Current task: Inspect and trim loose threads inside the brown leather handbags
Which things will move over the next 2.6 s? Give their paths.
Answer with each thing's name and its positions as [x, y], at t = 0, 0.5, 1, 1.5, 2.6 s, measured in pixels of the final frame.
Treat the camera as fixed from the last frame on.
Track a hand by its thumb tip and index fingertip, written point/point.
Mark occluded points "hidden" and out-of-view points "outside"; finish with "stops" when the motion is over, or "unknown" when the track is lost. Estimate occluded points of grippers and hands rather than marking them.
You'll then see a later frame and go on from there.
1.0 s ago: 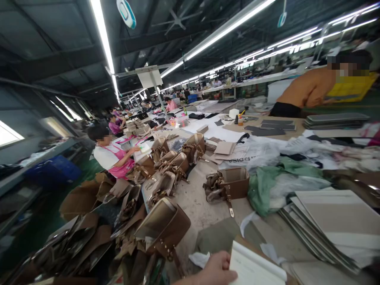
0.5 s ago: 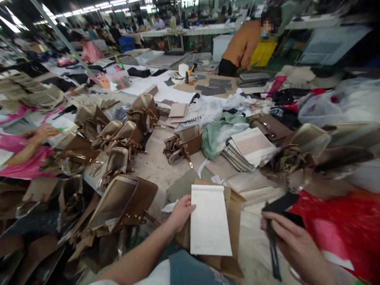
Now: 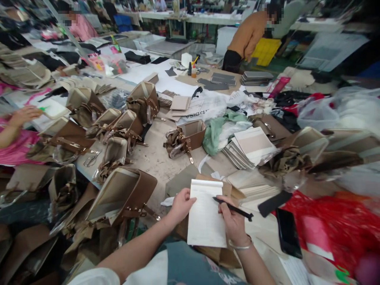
black pen: [233, 208] [219, 210] [213, 214] stops
right hand: [224, 205]/[219, 200] [207, 203]/[205, 198] [201, 202]/[200, 200] stops

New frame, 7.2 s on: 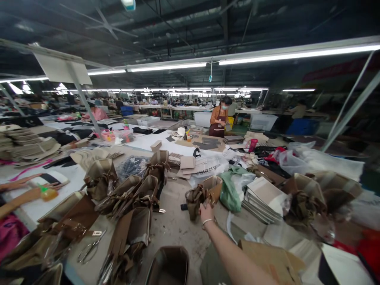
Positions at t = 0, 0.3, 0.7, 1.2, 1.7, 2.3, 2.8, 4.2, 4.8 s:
brown leather handbag: [203, 196] [207, 208] outside outside outside outside outside outside outside
right hand: [200, 200]/[204, 205] [242, 192]/[243, 195] outside outside outside outside outside outside outside

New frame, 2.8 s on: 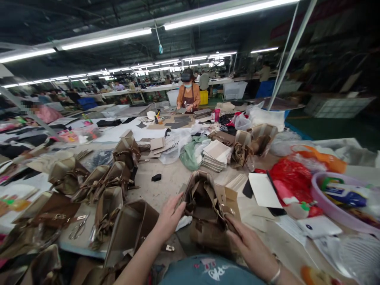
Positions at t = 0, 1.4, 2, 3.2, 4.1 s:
brown leather handbag: [206, 210] [212, 215] stops
left hand: [185, 204]/[184, 193] [196, 209]/[193, 196] [192, 204]/[193, 198] [192, 203]/[193, 204] [189, 201]/[191, 202]
right hand: [229, 230]/[224, 216] [201, 200]/[198, 195] [198, 200]/[198, 195] [194, 189]/[198, 187] [196, 186]/[195, 183]

